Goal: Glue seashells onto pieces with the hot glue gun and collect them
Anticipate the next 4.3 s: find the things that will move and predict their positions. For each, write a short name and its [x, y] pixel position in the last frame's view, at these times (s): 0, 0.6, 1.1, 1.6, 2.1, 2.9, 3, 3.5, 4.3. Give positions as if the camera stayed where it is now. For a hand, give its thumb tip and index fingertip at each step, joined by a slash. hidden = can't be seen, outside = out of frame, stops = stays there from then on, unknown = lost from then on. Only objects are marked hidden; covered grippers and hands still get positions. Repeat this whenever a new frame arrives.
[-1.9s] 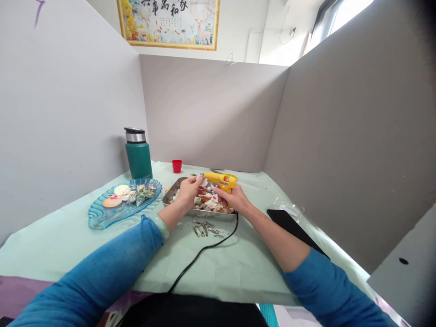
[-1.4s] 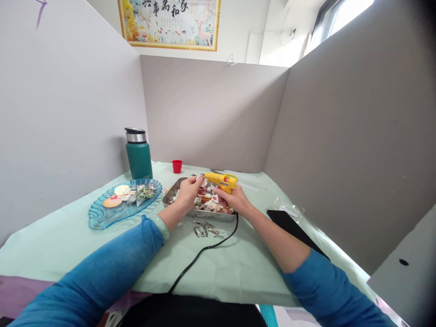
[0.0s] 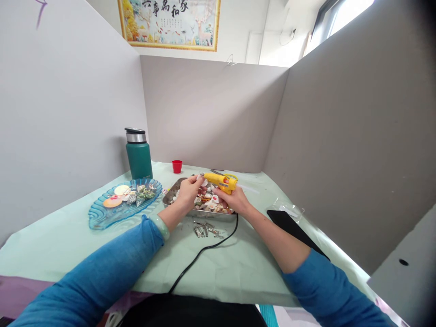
yellow hot glue gun: [222, 182] [228, 178] stops
right hand: [214, 189]/[217, 196] [218, 185]/[220, 189] [221, 181]/[224, 188] stops

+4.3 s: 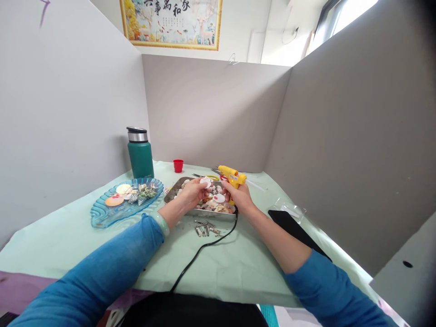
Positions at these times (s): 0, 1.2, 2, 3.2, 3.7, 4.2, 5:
white scallop shell with red decoration: [206, 183] [118, 200] stops
left hand: [211, 184]/[209, 182] [129, 166]/[128, 166] [193, 193]/[197, 194] [186, 201]/[192, 202] [196, 192]/[198, 192] [203, 189]/[203, 188] [204, 184]/[205, 180]

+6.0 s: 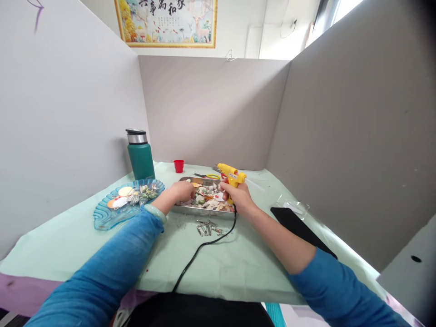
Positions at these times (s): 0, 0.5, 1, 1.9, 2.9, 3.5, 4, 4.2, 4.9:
yellow hot glue gun: [232, 174] [232, 175] [231, 175] [229, 176] [224, 180] stops
left hand: [188, 200]/[193, 199] [190, 197]/[191, 196] [189, 201]/[191, 199] [207, 185]/[206, 181] [205, 175]/[199, 172] stops
right hand: [221, 183]/[223, 183] [220, 184]/[223, 184] [220, 183]/[223, 184] [218, 186]/[220, 188] [215, 188]/[218, 192] stops

